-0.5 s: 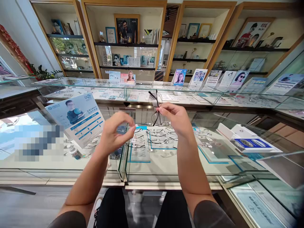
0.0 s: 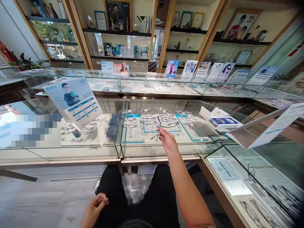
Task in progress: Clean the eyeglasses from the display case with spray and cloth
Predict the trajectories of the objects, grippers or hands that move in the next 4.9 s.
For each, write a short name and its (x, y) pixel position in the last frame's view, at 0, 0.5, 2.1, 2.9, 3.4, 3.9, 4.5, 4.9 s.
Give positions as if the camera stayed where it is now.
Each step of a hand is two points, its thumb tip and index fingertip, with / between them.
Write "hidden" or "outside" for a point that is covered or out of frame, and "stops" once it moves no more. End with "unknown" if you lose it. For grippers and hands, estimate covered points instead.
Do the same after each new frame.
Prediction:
dark thin-framed eyeglasses with tag: hidden hidden (151, 121) (144, 110) (140, 103) stops
left hand: (109, 195)/(106, 201) (108, 204)/(104, 210) unknown
right hand: (159, 128)/(159, 129) (154, 127)/(153, 127) (151, 121)/(150, 120) (146, 110)/(143, 110) (143, 104)/(138, 104) (141, 105)/(140, 105) (141, 105)/(140, 107) (143, 105)/(144, 107)

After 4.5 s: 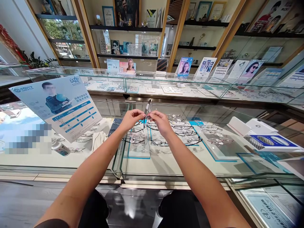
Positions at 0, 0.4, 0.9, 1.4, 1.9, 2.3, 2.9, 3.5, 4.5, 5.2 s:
dark thin-framed eyeglasses with tag: (147, 113) (148, 112) (153, 112) (160, 105) (155, 108) (158, 108) (165, 105) (164, 104) (163, 105) (161, 106)
small white spray bottle: (60, 148) (60, 148) (60, 148) (60, 148) (60, 148) (60, 148) (60, 148) (60, 148) (52, 147) (118, 114)
left hand: (147, 115)/(144, 116) (138, 111)/(137, 112) (133, 108)/(133, 109) (133, 108)/(131, 109) (143, 115)/(146, 111) (148, 122)/(152, 116) (146, 119)/(149, 115) (75, 158)/(73, 160) (64, 147)/(52, 144) (121, 109)/(122, 113)
right hand: (150, 114)/(149, 116) (153, 114)/(154, 117) (157, 112)/(161, 115) (161, 107)/(161, 110) (157, 110)/(160, 113) (160, 109)/(161, 112) (167, 105)/(166, 108) (166, 106)/(165, 108) (164, 107)/(163, 109) (165, 108)/(163, 110)

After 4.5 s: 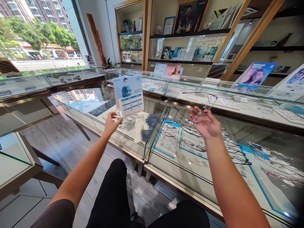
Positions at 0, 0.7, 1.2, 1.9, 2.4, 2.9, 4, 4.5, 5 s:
dark thin-framed eyeglasses with tag: (206, 108) (204, 108) (204, 109) (202, 109) (202, 109) (202, 109) (195, 111) (183, 114) (179, 116)
small white spray bottle: (117, 115) (162, 105) (164, 108) (167, 111) stops
left hand: (122, 118)/(116, 114) (166, 102)/(166, 106) (166, 98)/(169, 108) (172, 103)/(170, 109) (172, 106)/(172, 109) (170, 101)/(170, 108) (173, 100)/(170, 107) (172, 103)/(170, 108) (173, 110)/(170, 108)
right hand: (207, 110)/(205, 112) (208, 110)/(205, 112) (207, 110)/(204, 113) (204, 110)/(203, 114) (204, 110)/(203, 114) (204, 110)/(202, 114) (197, 111)/(196, 114) (184, 116)/(184, 119) (177, 118)/(178, 121)

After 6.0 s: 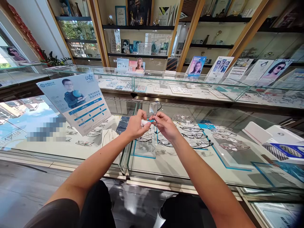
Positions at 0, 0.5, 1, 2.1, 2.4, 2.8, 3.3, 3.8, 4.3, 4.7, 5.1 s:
dark thin-framed eyeglasses with tag: (154, 117) (156, 115) (158, 114) (159, 113) (161, 112) (160, 112) (160, 112) (161, 112) (160, 113) (163, 110) (172, 105)
small white spray bottle: (143, 121) (122, 106) (119, 109) stops
beige cleaning cloth: (108, 136) (108, 136) (108, 136) (108, 136) (108, 136) (108, 136) (98, 150) (91, 155) (84, 162) (128, 141) (175, 121)
left hand: (150, 123)/(145, 119) (125, 109)/(122, 104) (123, 112)/(119, 106) (120, 107)/(115, 102) (119, 111)/(118, 115) (109, 130)/(107, 131) (101, 136)/(103, 133) (99, 129)/(98, 132) (103, 124)/(101, 131) (124, 103)/(125, 112) (161, 103)/(156, 112)
right hand: (154, 117)/(155, 119) (157, 115)/(159, 117) (159, 114)/(161, 117) (161, 114)/(161, 116) (162, 113)/(162, 114) (160, 113)/(160, 115) (160, 114)/(159, 114) (160, 114)/(160, 115) (161, 113)/(160, 114) (166, 112)/(165, 113) (173, 106)/(171, 109)

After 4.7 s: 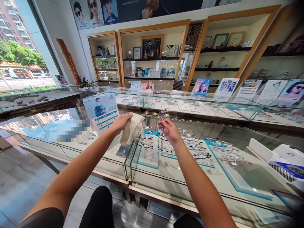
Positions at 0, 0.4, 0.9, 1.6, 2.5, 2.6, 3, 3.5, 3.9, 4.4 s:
dark thin-framed eyeglasses with tag: (161, 121) (167, 117) (165, 119) (159, 123) (157, 123) stops
beige cleaning cloth: (132, 129) (158, 125) (154, 128) (155, 125) (156, 124) (156, 124) (155, 125) (156, 128) stops
left hand: (134, 114)/(133, 121) (159, 115)/(156, 122) (155, 113)/(152, 117) (157, 116)/(157, 120) (158, 120)/(158, 121) (159, 121)/(158, 121) (160, 121)/(158, 122) (156, 123)/(157, 123) (159, 120)/(156, 124) (160, 123)/(155, 122)
right hand: (163, 122)/(164, 124) (168, 118)/(167, 120) (164, 119)/(164, 123) (157, 123)/(158, 127) (157, 124)/(154, 127) (157, 124)/(155, 128) (157, 125)/(155, 130) stops

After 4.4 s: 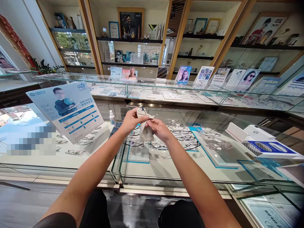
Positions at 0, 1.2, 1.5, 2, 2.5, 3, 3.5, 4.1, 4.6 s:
dark thin-framed eyeglasses with tag: (147, 119) (155, 112) (155, 114) (154, 114) (155, 114) (160, 110) (153, 113) (149, 119) (150, 120)
beige cleaning cloth: (146, 125) (150, 130) (149, 131) (146, 130) (145, 129) (130, 108) (134, 115) (139, 117) (140, 119)
left hand: (151, 118)/(144, 116) (154, 117)/(150, 126) (156, 121)/(154, 125) (152, 117)/(155, 119) (153, 117)/(153, 121) (134, 103)/(130, 106) (139, 112)/(137, 115) (152, 127)/(146, 112) (152, 127)/(142, 116)
right hand: (147, 121)/(147, 126) (156, 113)/(154, 117) (155, 113)/(154, 118) (154, 114)/(152, 117) (155, 114)/(153, 117) (164, 110)/(162, 114) (158, 114)/(158, 120) (154, 120)/(155, 126) (157, 118)/(155, 124)

